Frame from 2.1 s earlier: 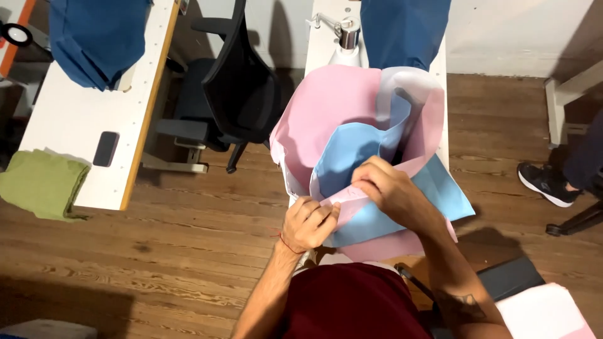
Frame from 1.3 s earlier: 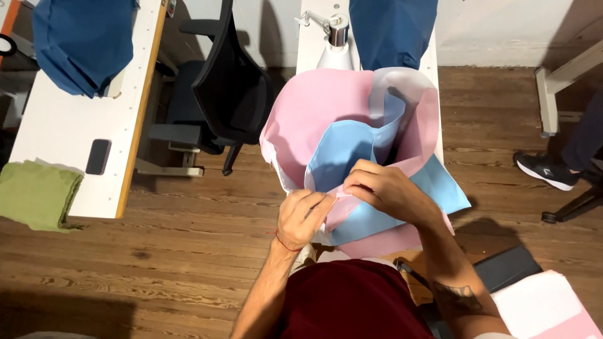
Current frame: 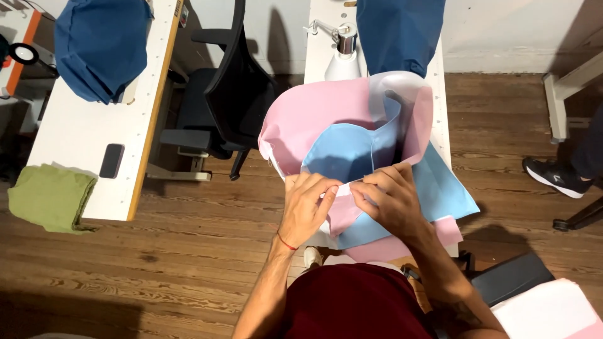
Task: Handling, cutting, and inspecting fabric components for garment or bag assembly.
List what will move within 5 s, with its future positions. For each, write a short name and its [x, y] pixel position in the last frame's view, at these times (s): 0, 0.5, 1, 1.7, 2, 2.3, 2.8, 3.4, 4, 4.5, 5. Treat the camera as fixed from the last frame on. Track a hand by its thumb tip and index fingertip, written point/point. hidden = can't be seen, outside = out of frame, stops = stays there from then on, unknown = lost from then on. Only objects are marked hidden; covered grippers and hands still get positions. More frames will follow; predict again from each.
pink fabric bag with blue lining: [347, 151] [344, 154] [352, 154] [352, 160] [354, 161] [353, 162] [345, 160] [345, 156] [346, 159] [332, 155] [335, 150]
left hand: [336, 189]/[338, 187] [336, 185]/[339, 185] [348, 193]/[349, 187] [342, 188]/[341, 186] [344, 189]/[343, 188] [343, 188]/[343, 186] [333, 185]/[325, 181] [347, 196]/[346, 178] [379, 177]/[378, 172] [372, 188]/[375, 183] [369, 189]/[372, 185]
right hand: [354, 189]/[356, 188] [349, 186]/[349, 182] [364, 195]/[362, 191] [386, 182]/[385, 184] [362, 195]/[373, 180] [373, 188]/[390, 187] [569, 144]/[569, 175] [598, 152]/[581, 169] [428, 169]/[431, 188] [399, 164]/[394, 155] [389, 182]/[379, 177]

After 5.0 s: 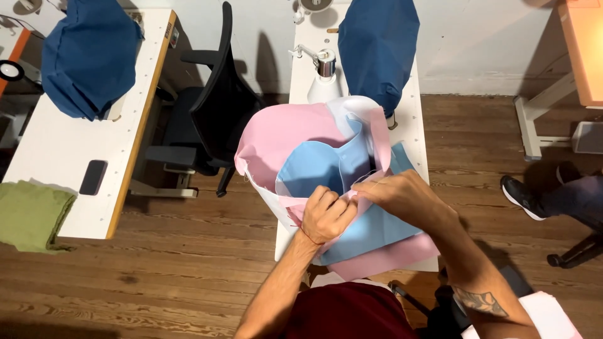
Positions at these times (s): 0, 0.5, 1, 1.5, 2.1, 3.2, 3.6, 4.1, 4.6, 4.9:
pink fabric bag with blue lining: [315, 168] [312, 170] [312, 168] [313, 172] [314, 175] [313, 177] [310, 178] stops
left hand: [350, 202]/[352, 198] [349, 202]/[351, 200] [348, 206]/[353, 202] [348, 209]/[354, 204] [352, 212]/[356, 207] [334, 207]/[324, 206] [340, 192]/[332, 179] [332, 188]/[330, 185] [340, 181]/[338, 174] [339, 181]/[336, 179]
right hand: [368, 194]/[359, 190] [355, 196]/[358, 192] [400, 147]/[393, 154] [371, 201]/[363, 198] [362, 183]/[361, 192] [497, 94]/[492, 106] [375, 190]/[380, 172] [375, 181]/[378, 186] [351, 174]/[352, 170] [364, 172]/[359, 171]

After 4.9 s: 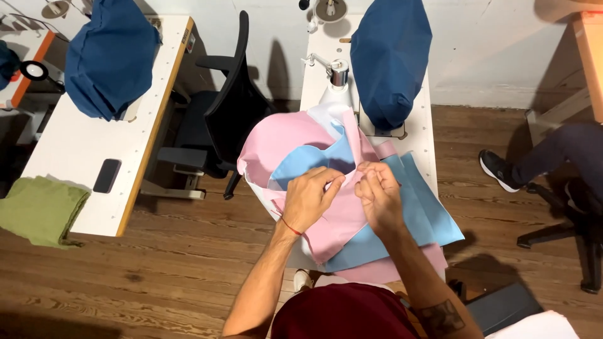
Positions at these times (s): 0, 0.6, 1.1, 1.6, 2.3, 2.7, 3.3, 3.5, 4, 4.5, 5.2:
pink fabric bag with blue lining: [313, 181] [316, 184] [319, 178] [317, 168] [314, 185] [300, 206] [316, 192] [324, 196] [324, 197] [315, 196] [309, 197]
left hand: [343, 180]/[340, 179] [325, 171]/[324, 171] [334, 184]/[330, 181] [333, 184]/[329, 178] [325, 192]/[328, 183] [281, 199]/[273, 192] [385, 167]/[381, 167] [387, 180]/[388, 173] [384, 178]/[384, 169] [365, 165]/[363, 158] [353, 157]/[351, 150]
right hand: [368, 174]/[363, 172] [401, 174]/[400, 185] [441, 83]/[441, 89] [437, 118]/[432, 111] [352, 178]/[335, 138] [326, 207]/[335, 199] [370, 206]/[364, 207] [372, 212]/[370, 212] [372, 206]/[371, 208] [364, 197]/[361, 194] [354, 199]/[361, 191]

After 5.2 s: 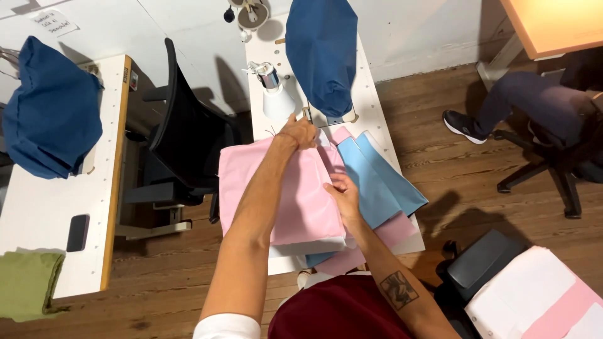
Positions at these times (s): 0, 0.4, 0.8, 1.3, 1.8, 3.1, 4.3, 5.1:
left hand: [314, 147]/[311, 142] [317, 149]/[313, 143] [317, 148]/[312, 143] [318, 149]/[315, 144] [317, 150]/[313, 145] [308, 183]/[298, 171] [284, 185]/[284, 180] [240, 186]/[242, 182]
right hand: [325, 185]/[330, 176] [326, 185]/[329, 183] [328, 180]/[329, 180] [328, 180]/[330, 178] [332, 171]/[325, 160] [302, 198]/[309, 195] [340, 152]/[337, 158] [315, 144]/[315, 141]

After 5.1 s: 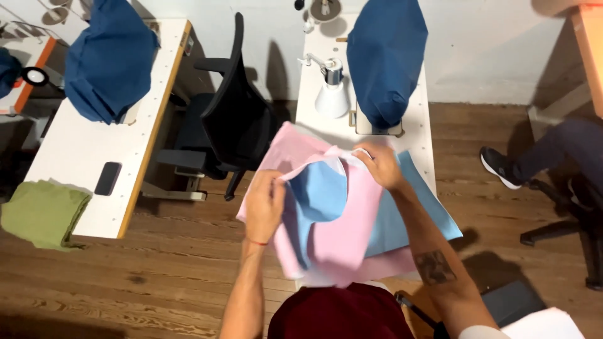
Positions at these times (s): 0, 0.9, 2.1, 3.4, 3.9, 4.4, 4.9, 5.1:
pink fabric bag with blue lining: [320, 205] [345, 229] [343, 226] [340, 220] [340, 222] [341, 221] [337, 219] [338, 216]
left hand: [279, 179]/[280, 175] [353, 191]/[353, 177] [349, 188]/[355, 160] [342, 168]/[343, 156] [339, 167]/[344, 152] [342, 168]/[344, 150] [329, 152]/[333, 137] [327, 151]/[329, 133]
right hand: [356, 154]/[355, 151] [392, 182]/[405, 168] [359, 186]/[354, 174] [357, 189]/[372, 168] [346, 172]/[357, 165] [351, 173]/[354, 172] [359, 184]/[361, 183] [370, 173]/[371, 173]

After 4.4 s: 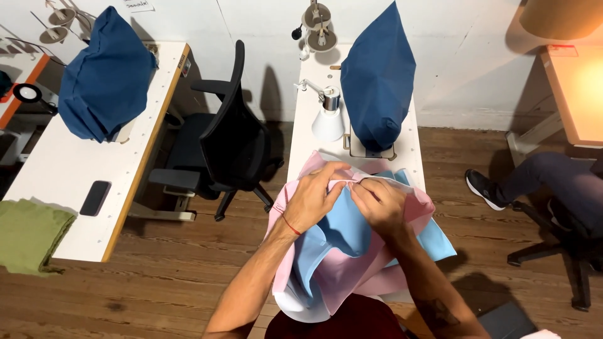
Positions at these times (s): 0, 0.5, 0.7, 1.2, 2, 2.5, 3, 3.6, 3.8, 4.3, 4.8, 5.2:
pink fabric bag with blue lining: [344, 235] [340, 233] [341, 231] [343, 233] [342, 233] [339, 233] [315, 218] [309, 219] [315, 220] [315, 218] [309, 212] [308, 211]
left hand: [344, 184]/[346, 167] [331, 168]/[335, 154] [329, 167]/[331, 150] [334, 173]/[337, 158] [349, 180]/[352, 170] [348, 187]/[351, 178] [316, 171]/[316, 159] [316, 192]/[322, 188] [332, 204]/[332, 204] [327, 184]/[331, 186] [323, 162]/[326, 163] [331, 169]/[333, 171]
right hand: [352, 188]/[355, 187] [360, 200]/[362, 198] [370, 189]/[371, 188] [362, 183]/[355, 183] [355, 186]/[367, 181] [353, 193]/[364, 200] [432, 186]/[428, 203] [361, 194]/[361, 186] [370, 201]/[367, 200] [348, 199]/[353, 189] [362, 229]/[360, 227] [358, 202]/[365, 186]

